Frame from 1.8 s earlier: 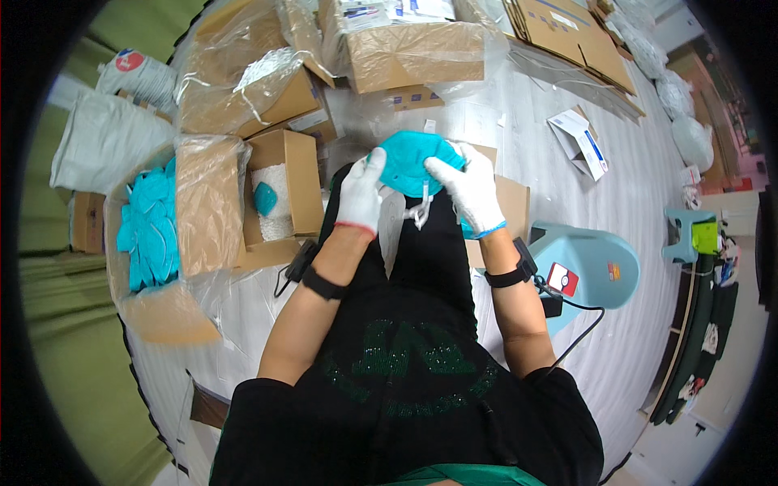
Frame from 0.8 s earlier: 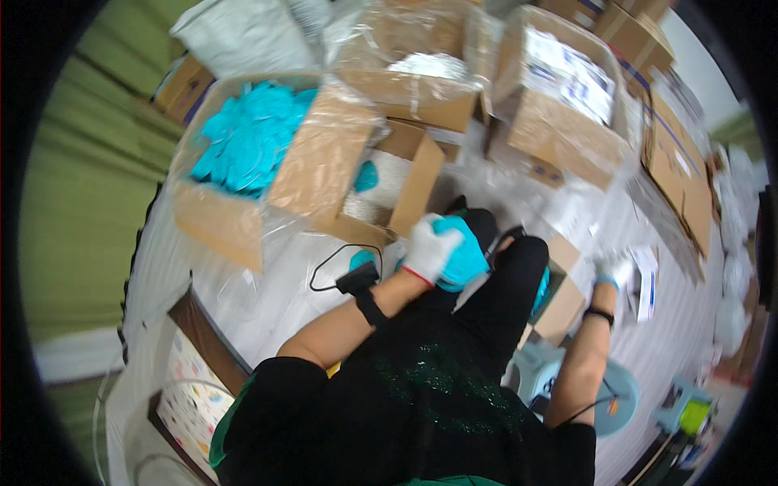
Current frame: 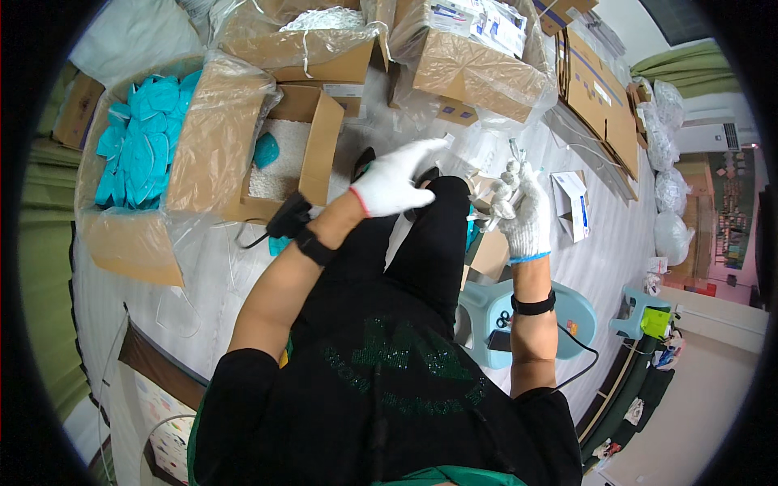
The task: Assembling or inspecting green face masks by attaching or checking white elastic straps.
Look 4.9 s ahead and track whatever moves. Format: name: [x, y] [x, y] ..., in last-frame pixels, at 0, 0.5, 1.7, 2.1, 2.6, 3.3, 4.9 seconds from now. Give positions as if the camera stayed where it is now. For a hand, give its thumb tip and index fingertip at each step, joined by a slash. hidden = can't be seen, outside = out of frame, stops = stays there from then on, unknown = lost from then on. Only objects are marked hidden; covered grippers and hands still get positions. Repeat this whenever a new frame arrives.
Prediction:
bundle of white elastic straps: [504, 194] [509, 191] [515, 238] [530, 232] [466, 249] [467, 259] [455, 227]
left hand: [428, 191]/[438, 143] [470, 214]/[464, 214] [496, 244]/[493, 262] [480, 249]/[469, 265] [450, 261]/[445, 260] [445, 278]/[424, 275] [370, 270]/[370, 260]
right hand: [528, 165]/[514, 165] [533, 168]/[520, 167] [547, 196]/[547, 223] [569, 189]/[554, 208] [456, 261]/[464, 255] [454, 273]/[475, 292] [452, 221]/[468, 238]

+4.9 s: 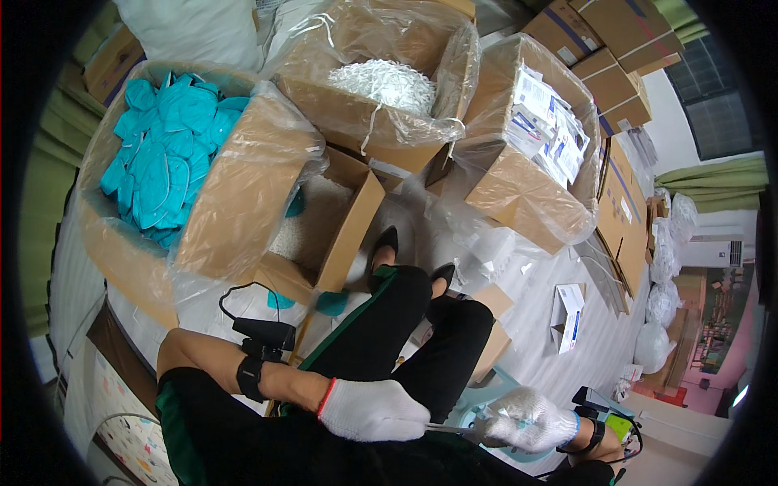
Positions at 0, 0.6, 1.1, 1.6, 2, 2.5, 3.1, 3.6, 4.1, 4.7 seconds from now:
bundle of white elastic straps: [484, 429] [513, 345] [436, 286] [421, 171] hidden hidden hidden hidden hidden hidden
stack of teal face masks: hidden hidden hidden hidden [481, 320] [452, 327] [456, 326] [491, 352] [506, 372] [504, 333]
left hand: [403, 442]/[404, 433] [308, 226]/[316, 232] [410, 290]/[409, 265] [417, 173]/[430, 164] [380, 85]/[373, 59] [423, 289]/[414, 292] [430, 280]/[423, 285] [477, 356]/[491, 342] [507, 349]/[514, 345] [508, 315]/[508, 307]
right hand: [485, 430]/[490, 435] [519, 321]/[514, 337] [441, 278]/[433, 275] [482, 315]/[460, 303] [487, 348]/[482, 348] [459, 339]/[465, 332] [463, 338]/[467, 341] [510, 360]/[504, 356] [524, 387]/[519, 373] [548, 394]/[552, 388]

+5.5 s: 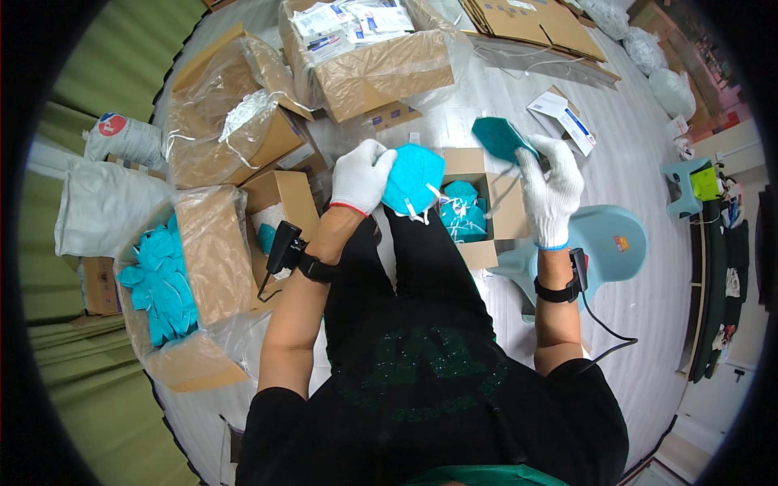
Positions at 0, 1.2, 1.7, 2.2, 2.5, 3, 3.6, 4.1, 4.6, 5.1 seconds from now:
stack of teal face masks: [413, 180] [429, 126] [427, 132] [426, 189] [444, 187] [375, 161] [418, 218] [191, 266] hidden hidden
bundle of white elastic straps: hidden [433, 207] [448, 212] [541, 116] [499, 142] [402, 207] [452, 155] [546, 186] [466, 163] [441, 172]
left hand: [394, 153]/[385, 155] [411, 139]/[415, 142] [420, 140]/[429, 145] [416, 188]/[430, 199] [407, 177]/[430, 208] [338, 154]/[339, 159] [420, 205]/[412, 205] [173, 283]/[181, 296] [238, 241]/[236, 234] [422, 191]/[419, 179]
right hand: [521, 155]/[525, 144] [450, 142]/[446, 127] [464, 147]/[447, 166] [540, 98]/[529, 97] [435, 172]/[419, 165] [398, 174]/[388, 185] [466, 141]/[461, 140] [550, 166]/[542, 172] [477, 124]/[470, 133] [447, 130]/[435, 139]

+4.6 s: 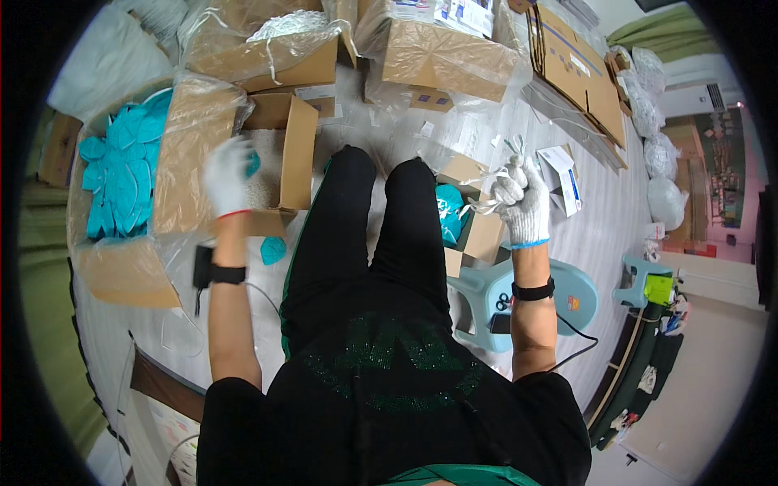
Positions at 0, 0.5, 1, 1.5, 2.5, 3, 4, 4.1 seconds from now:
bundle of white elastic straps: [502, 182] [487, 181] [453, 286] [547, 215] [485, 207] [485, 214] [471, 234] [470, 232]
left hand: [234, 150]/[235, 141] [463, 189]/[460, 176] [428, 303]/[426, 295] [367, 140]/[370, 155] [456, 201]/[460, 203] [459, 213]/[463, 217] [455, 260]/[465, 271] [455, 253]/[463, 262]
right hand: [528, 156]/[521, 161] [511, 149]/[499, 152] [444, 305]/[459, 298] [560, 192]/[559, 226] [515, 157]/[500, 177] [519, 158]/[503, 175] [478, 178]/[468, 191] [476, 181]/[468, 193]

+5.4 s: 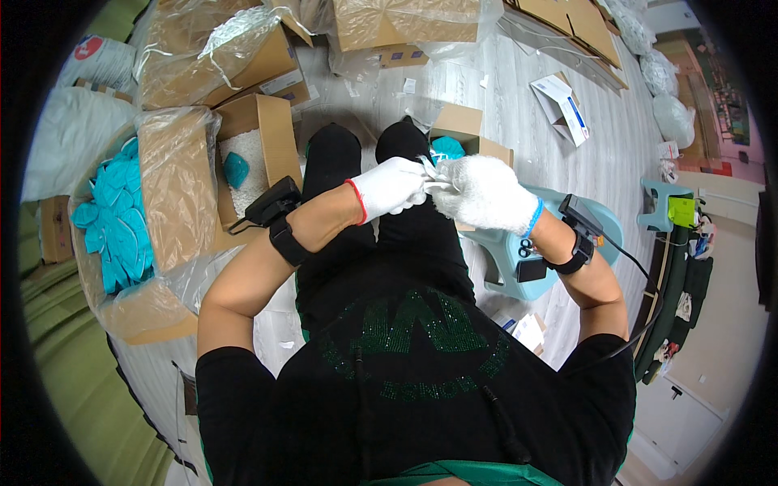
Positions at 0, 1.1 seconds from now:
bundle of white elastic straps: [435, 180] [454, 229]
left hand: [426, 182]/[431, 193] [442, 233]/[434, 248]
right hand: [440, 194]/[446, 189] [461, 222]/[461, 206]

